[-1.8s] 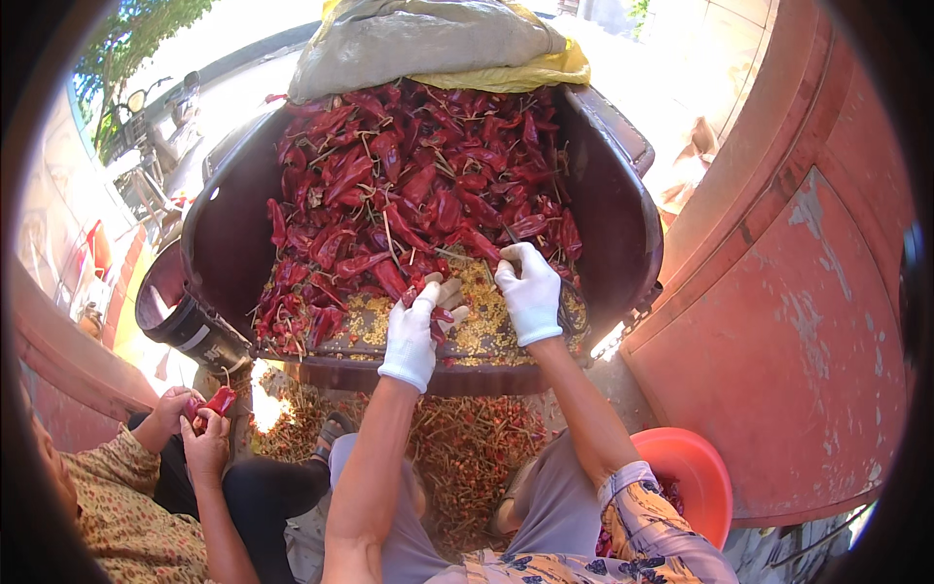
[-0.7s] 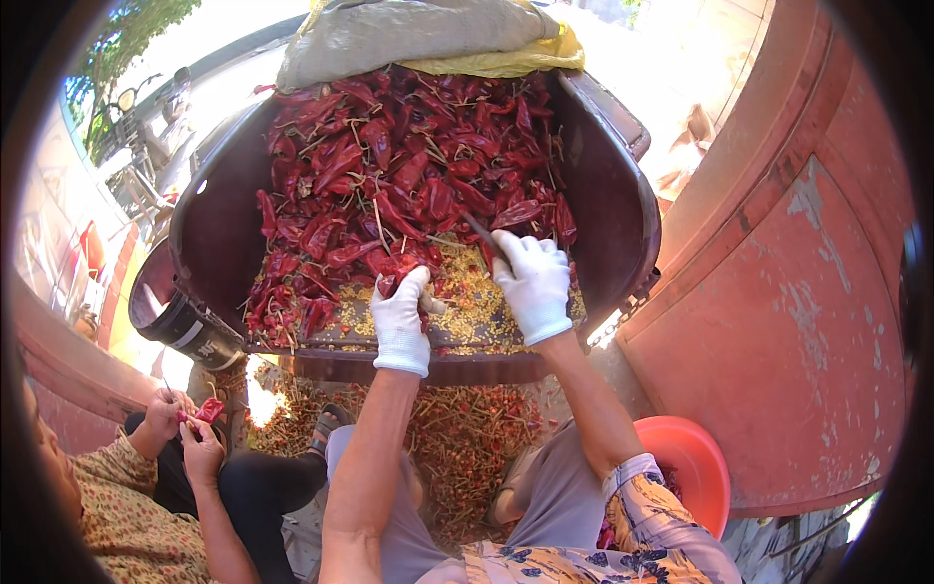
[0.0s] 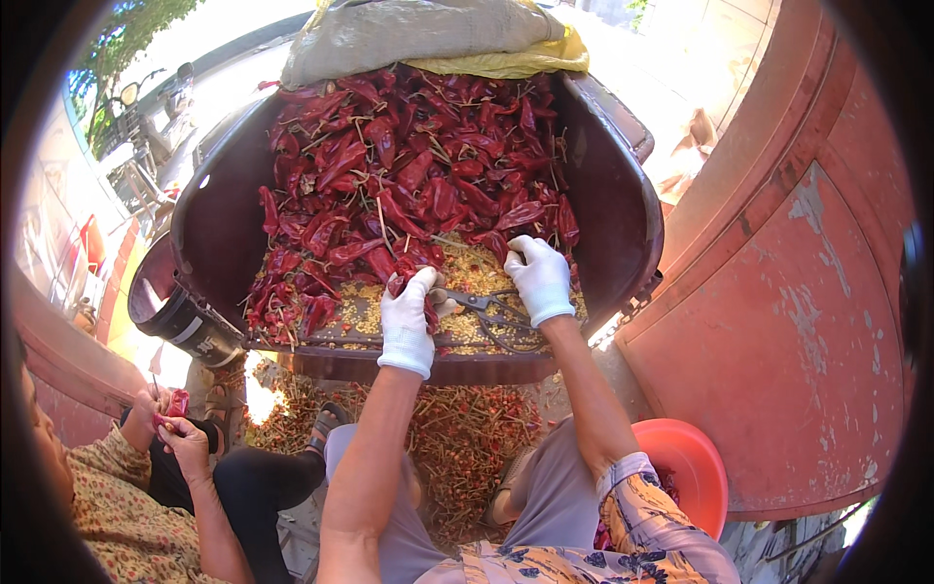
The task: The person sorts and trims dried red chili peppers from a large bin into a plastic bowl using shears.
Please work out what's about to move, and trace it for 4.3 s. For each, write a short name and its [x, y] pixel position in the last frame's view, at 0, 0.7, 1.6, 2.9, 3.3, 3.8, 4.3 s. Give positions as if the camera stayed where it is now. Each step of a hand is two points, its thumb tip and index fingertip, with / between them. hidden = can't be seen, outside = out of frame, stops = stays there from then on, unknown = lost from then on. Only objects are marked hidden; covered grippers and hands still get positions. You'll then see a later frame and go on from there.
bunch of dried red chilies: [414, 280] [435, 275] [434, 281] [439, 283] [424, 278] [455, 276] [441, 284]
left hand: [428, 270]/[430, 269] [458, 270]/[450, 256] [461, 274]/[456, 264] [437, 259]/[435, 259] [450, 263]/[442, 256] [489, 278]/[481, 275] [465, 286]/[466, 281]
right hand: [511, 251]/[515, 245] [507, 249]/[500, 240] [509, 258]/[510, 249] [481, 262]/[463, 249] [468, 276]/[462, 259] [493, 260]/[496, 257] [497, 254]/[492, 276]

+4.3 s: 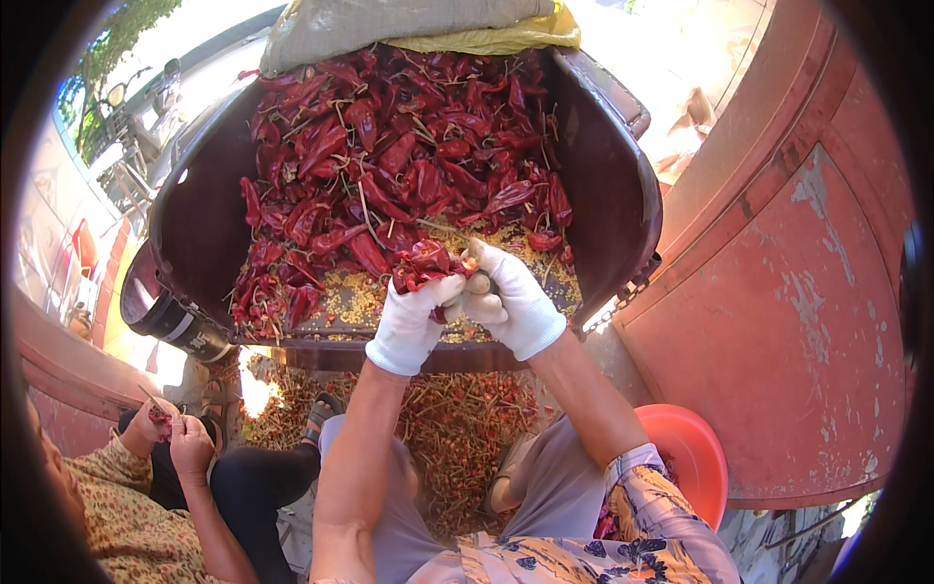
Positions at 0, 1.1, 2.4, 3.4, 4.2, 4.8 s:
bunch of dried red chilies: [426, 272] [417, 265] [425, 266] [429, 263] [401, 252] [392, 264]
small dried red chili: hidden [490, 266] [490, 254] [482, 240] hidden hidden
stubby dried red chili: [543, 241] hidden hidden hidden [536, 241] [447, 265]
left hand: [451, 273]/[452, 267] [449, 255]/[446, 248] [447, 253]/[437, 244] [448, 250]/[440, 241] [431, 241]/[425, 245] [410, 246]/[402, 246]
right hand: [485, 238]/[480, 261] [498, 266]/[504, 253] [500, 251]/[506, 247] [492, 239]/[501, 238] [526, 249]/[546, 223] [466, 257]/[472, 233]

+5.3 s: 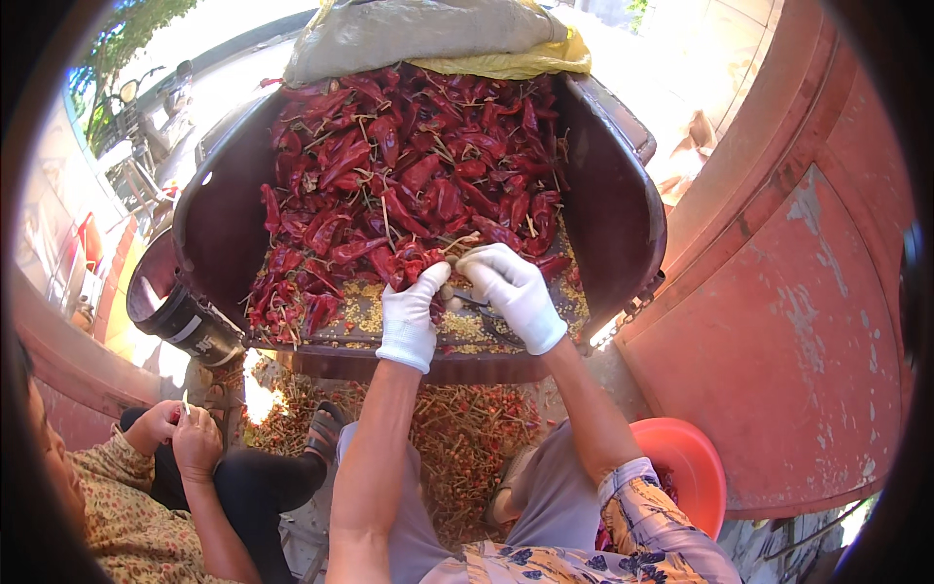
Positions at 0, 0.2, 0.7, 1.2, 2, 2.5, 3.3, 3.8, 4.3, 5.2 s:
bunch of dried red chilies: [420, 272] [430, 276] [441, 300] [398, 284] [446, 281] [471, 299] [421, 285] [439, 296] [447, 299] [434, 294]
slender dried red chili: [498, 234] [498, 234] [498, 234] [498, 234] [480, 235] [476, 261] [441, 275] [465, 331] [475, 336] hidden
dried red chili with stem: hidden hidden hidden hidden hidden hidden [543, 262] [543, 262] [543, 262] [506, 252]
left hand: [448, 266]/[447, 265] [450, 274]/[457, 272] [451, 281]/[460, 288] [415, 271]/[419, 269] [467, 281]/[453, 250] [473, 303]/[466, 275] [457, 288]/[452, 269] [466, 304]/[462, 298] [475, 312]/[468, 305] [469, 292]/[461, 283]
right hand: [476, 270]/[472, 266] [476, 264]/[470, 252] [485, 265]/[472, 265] [503, 280]/[495, 271] [505, 250]/[506, 240] [491, 269]/[489, 263] [470, 285]/[467, 271] [479, 275]/[473, 276] [482, 272]/[475, 272] [509, 262]/[514, 252]

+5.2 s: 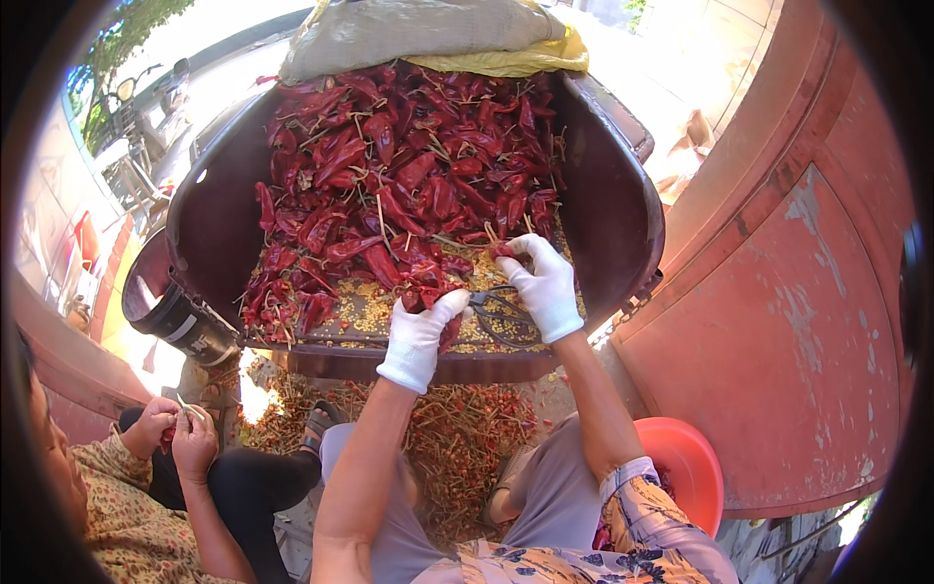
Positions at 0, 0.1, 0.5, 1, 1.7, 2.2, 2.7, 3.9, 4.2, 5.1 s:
bunch of dried red chilies: [429, 293] [435, 287] [448, 290] [444, 292] [388, 291] [430, 286] [442, 293] [422, 288] [436, 291] [455, 285]
dried red chili with stem: [502, 251] [480, 262] [480, 302] hidden hidden hidden hidden hidden hidden hidden
broad dried red chili: hidden hidden hidden hidden [511, 253] [488, 244] [471, 297] hidden hidden hidden
dried red chili with stem: hidden hidden hidden hidden hidden hidden hidden [524, 241] [514, 239] [490, 257]
left hand: [464, 291]/[456, 282] [467, 283]/[459, 273] [467, 295]/[469, 284] [477, 302]/[470, 293] [397, 270]/[405, 268] [449, 281]/[442, 265] [471, 300]/[468, 284] [442, 290]/[436, 273] [459, 297]/[449, 277] [478, 296]/[463, 256]
right hand: [505, 261]/[510, 251] [482, 272]/[483, 262] [493, 260]/[480, 257] [482, 279]/[480, 268] [482, 303]/[474, 300] [497, 266]/[501, 261] [482, 273]/[475, 265] [527, 253]/[530, 243] [516, 248]/[520, 235] [509, 245]/[508, 248]

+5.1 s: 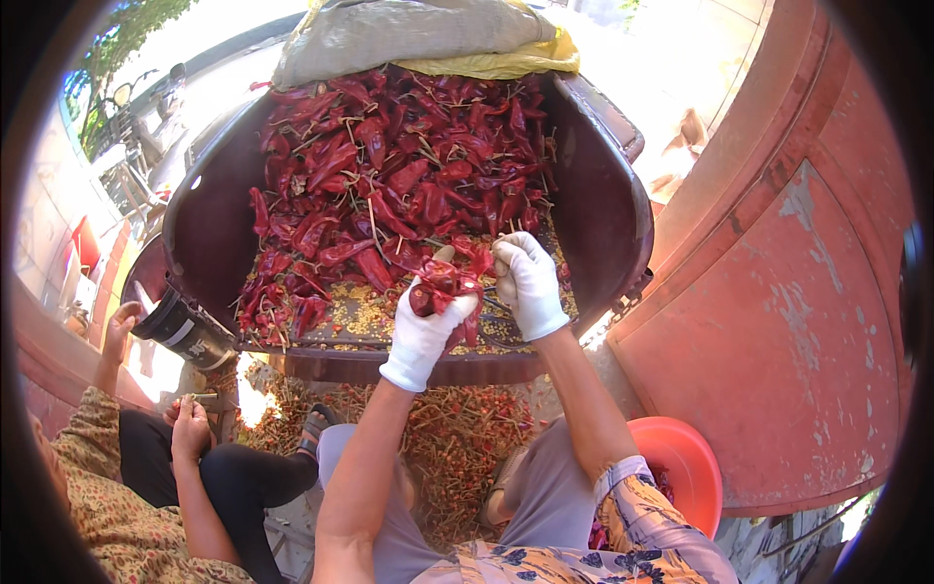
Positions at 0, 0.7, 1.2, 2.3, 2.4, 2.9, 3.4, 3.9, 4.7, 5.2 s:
dark metal shears: [487, 304] [487, 304] [487, 304] [487, 304] [487, 304] [487, 304] [487, 304] [472, 303] [472, 313] [469, 322]
bunch of dried red chilies: [445, 288] [439, 297] [423, 304] hidden hidden hidden hidden hidden hidden hidden
dried red chili with stem: [480, 258] [468, 327] [440, 342] hidden hidden hidden hidden hidden hidden hidden
small red chili piece: hidden [562, 273] [562, 273] [562, 273] [557, 273] [521, 269] [484, 265] [428, 278] [425, 289] [436, 302]
left hand: [468, 298]/[453, 258] [465, 301]/[462, 283] [445, 312]/[449, 295] [657, 350]/[657, 337] [599, 293]/[602, 286] [544, 284]/[556, 270] [481, 275]/[478, 270] [428, 284]/[428, 271] [417, 294]/[416, 284] [430, 310]/[429, 294]
right hand: [499, 247]/[498, 250] [467, 279]/[470, 271] [473, 274]/[461, 281] [373, 384]/[372, 374] [377, 405]/[374, 395] [388, 421]/[385, 413] [428, 426]/[430, 429] [485, 322]/[485, 289] [472, 350]/[477, 304] [468, 354]/[480, 308]

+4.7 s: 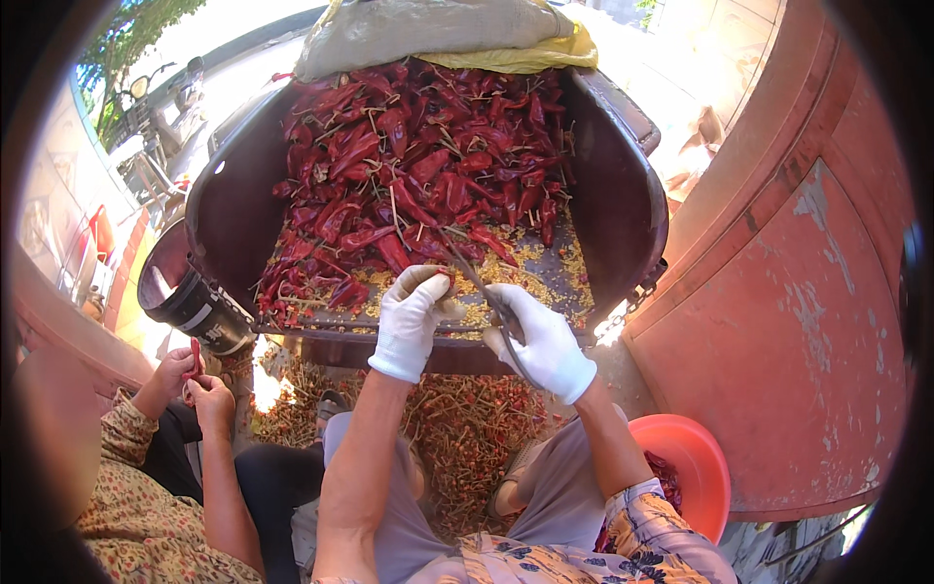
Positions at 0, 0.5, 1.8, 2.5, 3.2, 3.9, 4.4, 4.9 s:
dark metal shears: [489, 298] [486, 307] [490, 333] [543, 303] hidden hidden [533, 269] [533, 269]
small red chili piece: [444, 276] [454, 288] [472, 339] hidden hidden hidden hidden hidden
narrow dried red chili: [492, 244] [492, 244] [492, 244] [492, 244] [471, 246] [445, 264] [448, 275] [405, 275]
left hand: [435, 280]/[435, 270] [448, 295]/[448, 280] [459, 323]/[468, 319] [422, 272]/[424, 271] [431, 272]/[432, 264] [440, 261]/[448, 251] [436, 267]/[444, 265] [426, 269]/[417, 262]
right hand: [488, 335]/[494, 291] [484, 340]/[497, 294] [495, 372]/[500, 329] [536, 332]/[536, 307] [481, 258]/[489, 247] [459, 266]/[459, 251] [481, 246]/[473, 253] [505, 250]/[513, 242]

